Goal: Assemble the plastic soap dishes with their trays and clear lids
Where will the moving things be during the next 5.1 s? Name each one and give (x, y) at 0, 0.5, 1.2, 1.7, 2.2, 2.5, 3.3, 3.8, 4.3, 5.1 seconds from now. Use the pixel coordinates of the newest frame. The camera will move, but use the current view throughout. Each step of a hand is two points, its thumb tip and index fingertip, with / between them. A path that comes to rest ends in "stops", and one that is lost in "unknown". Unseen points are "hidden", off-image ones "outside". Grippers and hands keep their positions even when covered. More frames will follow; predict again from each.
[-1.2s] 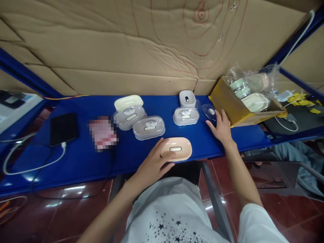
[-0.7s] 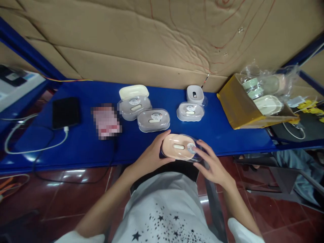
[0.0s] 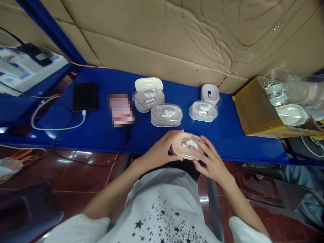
peach soap dish with tray: (186, 146) (222, 131) (235, 123) stops
clear lid with sticker: (189, 145) (224, 131) (237, 122) stops
cream soap dish base: (149, 84) (149, 84) (151, 84) (147, 81) (177, 135) (181, 144) stops
pale gray slotted tray: (210, 94) (210, 94) (210, 94) (204, 92) (219, 99) (206, 133) (187, 141) (185, 142) (183, 141) (181, 142)
clear lid with sticker: (216, 101) (216, 101) (216, 101) (216, 101) (216, 101) (216, 101) (216, 101) (216, 101) (216, 95) (181, 140)
left hand: (184, 159)/(184, 131) (170, 134)/(176, 119) (141, 95)/(143, 89) (142, 88)/(135, 86) (162, 148)/(163, 144) (168, 154)/(170, 151) (176, 152)/(178, 130) (174, 153)/(178, 141) (173, 154)/(176, 132) (177, 154)/(176, 128)
right hand: (194, 159)/(190, 148) (224, 145)/(230, 132) (214, 104)/(215, 93) (207, 101)/(204, 96) (221, 114)/(219, 106) (210, 151)/(210, 143) (194, 156)/(186, 150) (211, 129)/(203, 122) (213, 104)/(217, 93) (189, 155)/(188, 138)

